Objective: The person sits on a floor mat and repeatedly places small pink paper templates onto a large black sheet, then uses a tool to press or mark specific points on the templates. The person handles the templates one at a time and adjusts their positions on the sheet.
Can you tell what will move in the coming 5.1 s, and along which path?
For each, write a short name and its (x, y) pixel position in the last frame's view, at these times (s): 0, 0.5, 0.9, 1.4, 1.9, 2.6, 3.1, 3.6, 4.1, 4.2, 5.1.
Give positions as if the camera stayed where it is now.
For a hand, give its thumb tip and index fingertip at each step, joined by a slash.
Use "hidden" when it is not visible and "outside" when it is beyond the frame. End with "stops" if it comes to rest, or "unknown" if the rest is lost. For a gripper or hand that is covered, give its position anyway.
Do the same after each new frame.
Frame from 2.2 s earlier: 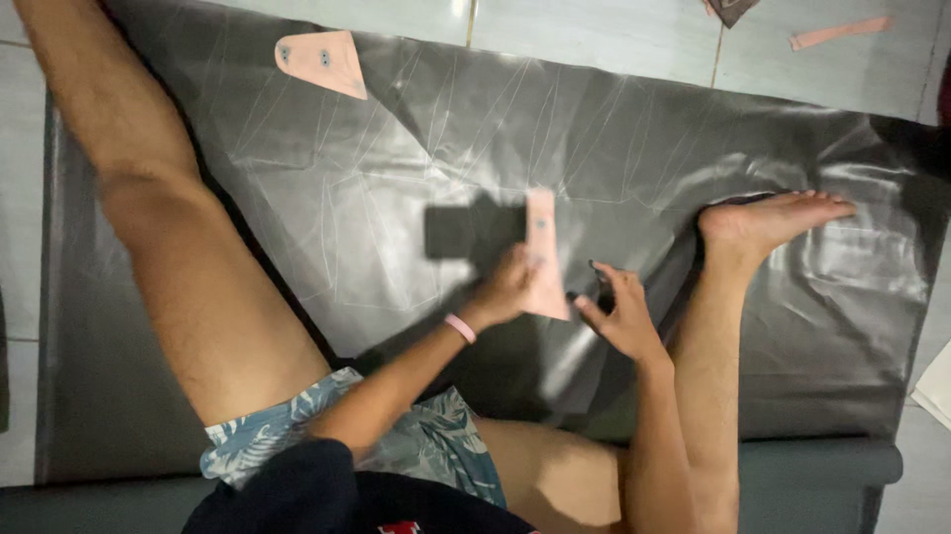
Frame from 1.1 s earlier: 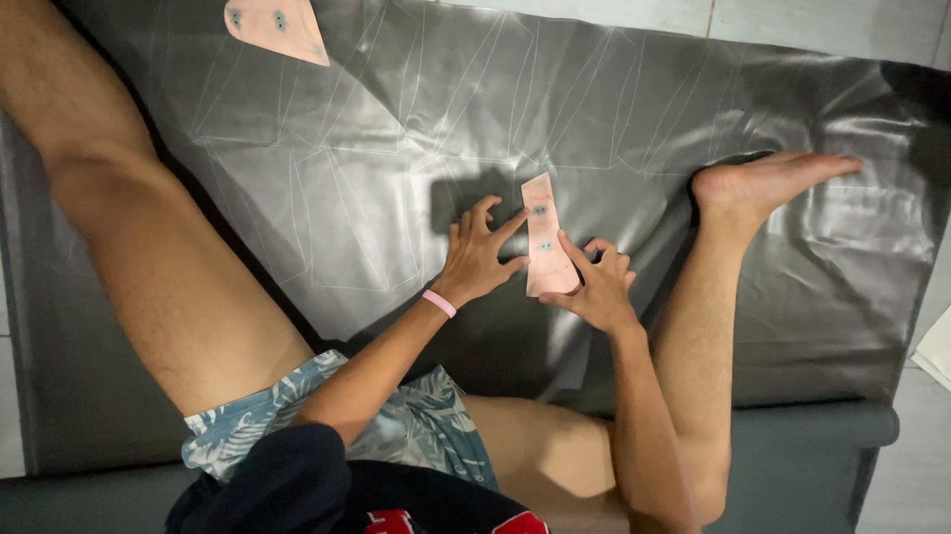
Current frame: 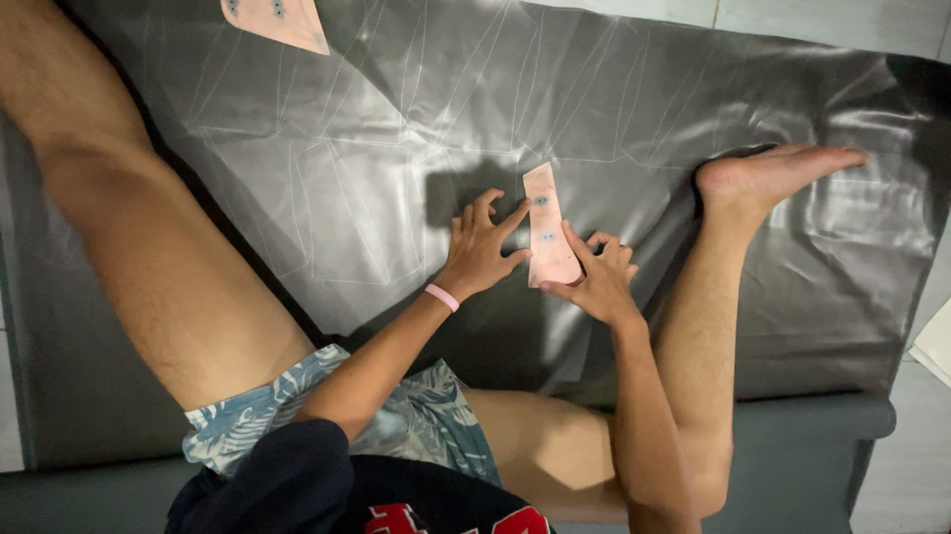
thin metal marking tool: hidden hidden hidden (538, 279) (539, 180) (601, 289) (552, 294) (578, 242) (569, 229) (579, 200) (562, 201)
left hand: (527, 259)/(528, 204) (529, 272)/(526, 200) (542, 270)/(560, 254) (554, 286)/(565, 269) (570, 264)/(570, 252) (542, 273)/(570, 263) (543, 270)/(568, 264) (538, 277)/(571, 266) (541, 263)/(569, 253) (539, 262)/(566, 253) (546, 253)/(577, 229)
right hand: (542, 296)/(564, 230) (540, 295)/(564, 229) (594, 234)/(585, 220) (557, 275)/(548, 271) (564, 186)/(552, 179) (620, 320)/(606, 300) (579, 318)/(564, 303) (608, 258)/(597, 250) (596, 233)/(584, 226) (603, 216)/(590, 210) (658, 221)/(645, 214)

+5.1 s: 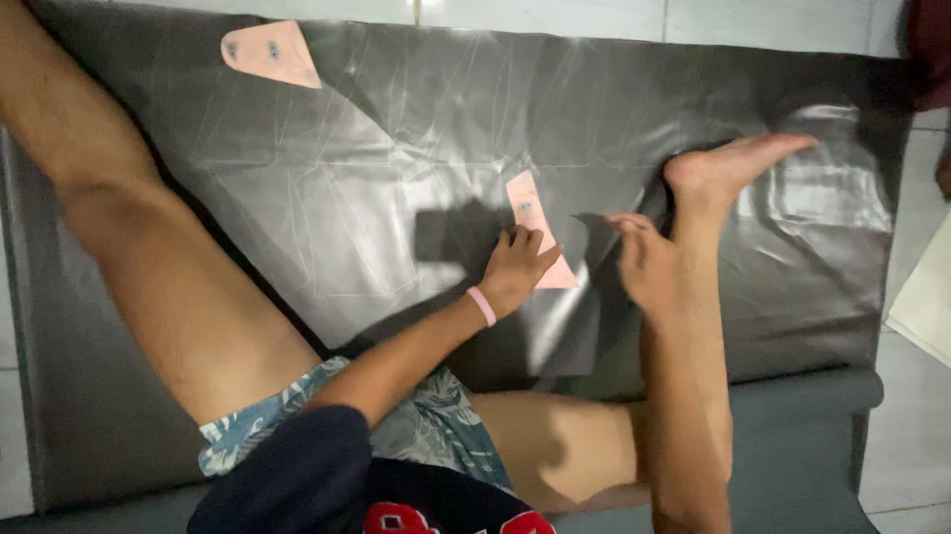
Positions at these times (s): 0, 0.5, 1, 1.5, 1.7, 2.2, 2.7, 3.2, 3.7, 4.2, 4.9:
long flared pink paper template: (535, 230) (531, 237) (491, 238) (569, 241) (551, 242) (563, 248) (580, 235) (570, 222) (567, 221) stops
thin metal marking tool: (540, 217) (531, 218) hidden hidden hidden hidden hidden hidden hidden (621, 231) (617, 227)
left hand: (531, 268)/(557, 243) (535, 278)/(548, 259) (490, 249)/(487, 249) (558, 291)/(545, 253) (546, 302)/(539, 254) (541, 309)/(545, 271) (543, 253)/(532, 217) (567, 271)/(547, 215) (567, 273)/(546, 213) (565, 270)/(542, 211) (565, 272)/(537, 208)
right hand: (628, 229)/(616, 224) (550, 215)/(543, 209) (669, 280)/(667, 270) (768, 154)/(756, 194) (768, 141)/(730, 178) (676, 402)/(710, 369) (581, 297)/(604, 234) (585, 292)/(593, 227) (579, 290)/(587, 225) (579, 286)/(586, 221) (577, 277)/(591, 212)

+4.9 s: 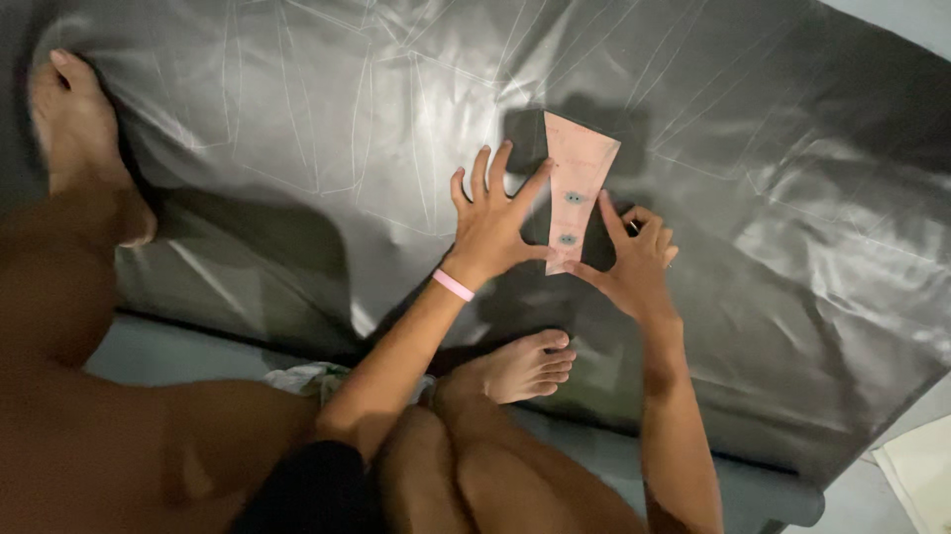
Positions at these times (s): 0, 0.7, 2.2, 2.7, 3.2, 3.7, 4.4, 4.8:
long flared pink paper template: (575, 188) (570, 198) (579, 197) (581, 197) (584, 195) (577, 198) (599, 252) (622, 246)
thin metal marking tool: (635, 225) hidden hidden (588, 263) (586, 249) (588, 210) hidden hidden
left hand: (551, 257)/(544, 168) (568, 273)/(584, 245) (562, 231)/(586, 201) (562, 235)/(588, 190) (566, 250)/(585, 177) (557, 257)/(582, 190) (602, 235)/(586, 217) (584, 270)/(601, 216)
right hand: (566, 268)/(610, 198) (558, 286)/(536, 280) (602, 319)/(586, 297) (627, 295)/(610, 275) (621, 263)/(607, 246) (616, 223)/(605, 213) (638, 310)/(663, 282) (602, 310)/(643, 266)

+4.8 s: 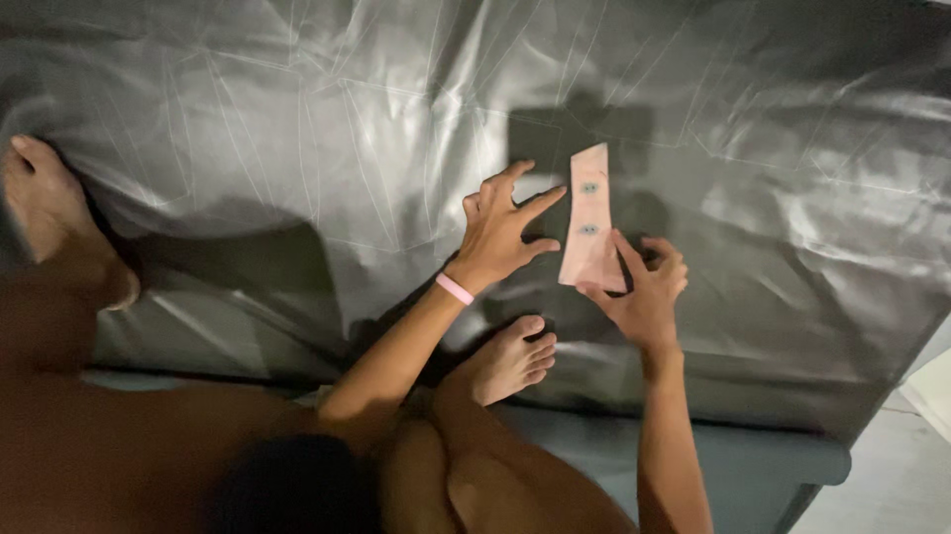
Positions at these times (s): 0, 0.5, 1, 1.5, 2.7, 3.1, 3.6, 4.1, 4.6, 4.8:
left hand: (554, 251)/(561, 193) (558, 260)/(568, 190) (557, 256)/(565, 190) (554, 254)/(564, 188) (566, 272)/(581, 252) (578, 273)/(595, 230) (579, 261)/(604, 252) (575, 253)/(593, 251) stops
right hand: (582, 289)/(617, 239) (574, 291)/(612, 242) (576, 288)/(611, 240) (577, 284)/(611, 236) (586, 284)/(562, 272) (605, 161)/(592, 159) (653, 179)/(627, 152) (617, 326)/(599, 297) (608, 322)/(590, 293) (625, 312)/(608, 296)

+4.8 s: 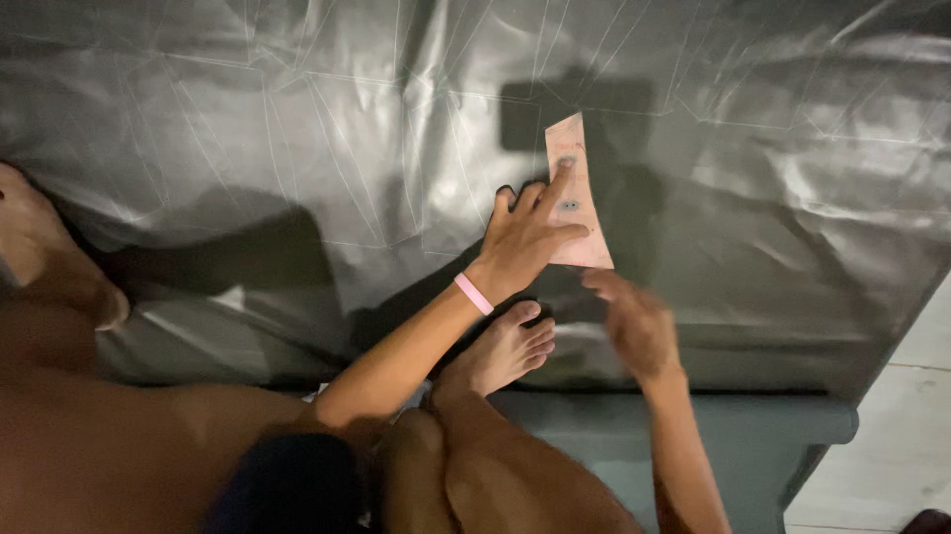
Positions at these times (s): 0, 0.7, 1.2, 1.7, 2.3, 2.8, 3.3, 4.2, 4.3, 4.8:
long flared pink paper template: (572, 196) (572, 184) (571, 189) (563, 205) (672, 236) (672, 236) (672, 236) (596, 146) stops
thin metal marking tool: hidden (583, 201) (577, 155) hidden hidden hidden hidden hidden hidden hidden
left hand: (560, 238)/(581, 232) (547, 238)/(582, 222) (554, 241)/(579, 225) (559, 225)/(582, 193) (622, 320)/(617, 265) (610, 328)/(624, 287) (545, 283)/(587, 290) (581, 201)/(569, 144) stops
right hand: (618, 295)/(599, 280) (610, 214)/(606, 202) (618, 164)/(606, 157) (701, 231)/(680, 215) (716, 413)/(723, 408) (732, 411)/(744, 409) (644, 309)/(674, 289) (602, 234)/(620, 178) stops

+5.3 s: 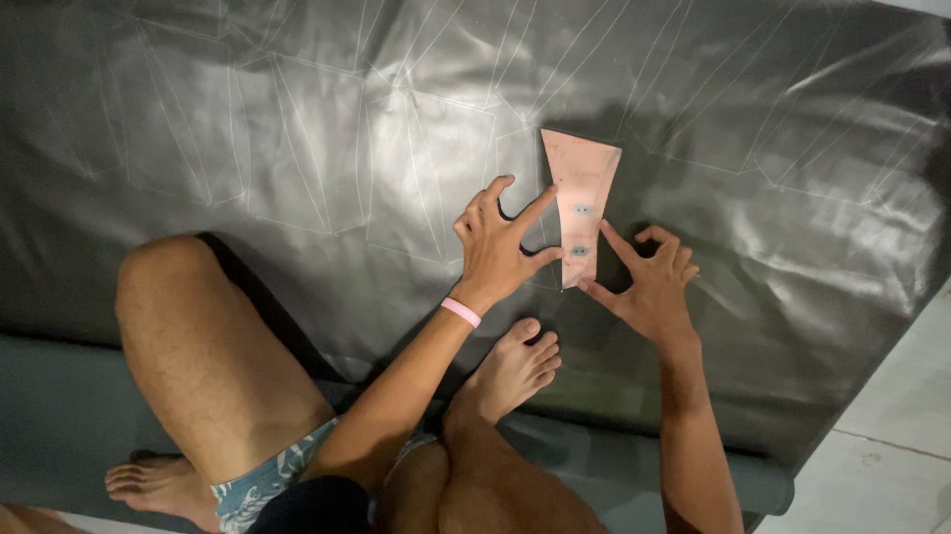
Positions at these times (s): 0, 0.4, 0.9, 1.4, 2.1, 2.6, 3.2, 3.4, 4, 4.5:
long flared pink paper template: (580, 200) (574, 199) (585, 193) (592, 184) (584, 189) (596, 199) (596, 205) (597, 205) (592, 212) (462, 268)
thin metal marking tool: hidden hidden hidden hidden hidden hidden (602, 256) (598, 258) (600, 221) hidden
left hand: (563, 257)/(554, 193) (570, 257)/(566, 205) (610, 270)/(626, 256) (592, 278)/(621, 245) (597, 239)/(597, 224) (577, 248)/(597, 221) (574, 261)/(602, 197) (572, 260)/(599, 195) (570, 270)/(591, 197) (490, 238)/(463, 222)
right hand: (578, 290)/(603, 232) (598, 272)/(624, 220) (593, 290)/(570, 277) (596, 233)/(584, 219) (671, 175)/(658, 171) (620, 315)/(613, 297) (636, 275)/(627, 262) (630, 275)/(621, 262) (632, 232)/(622, 225) (618, 492)/(630, 487)

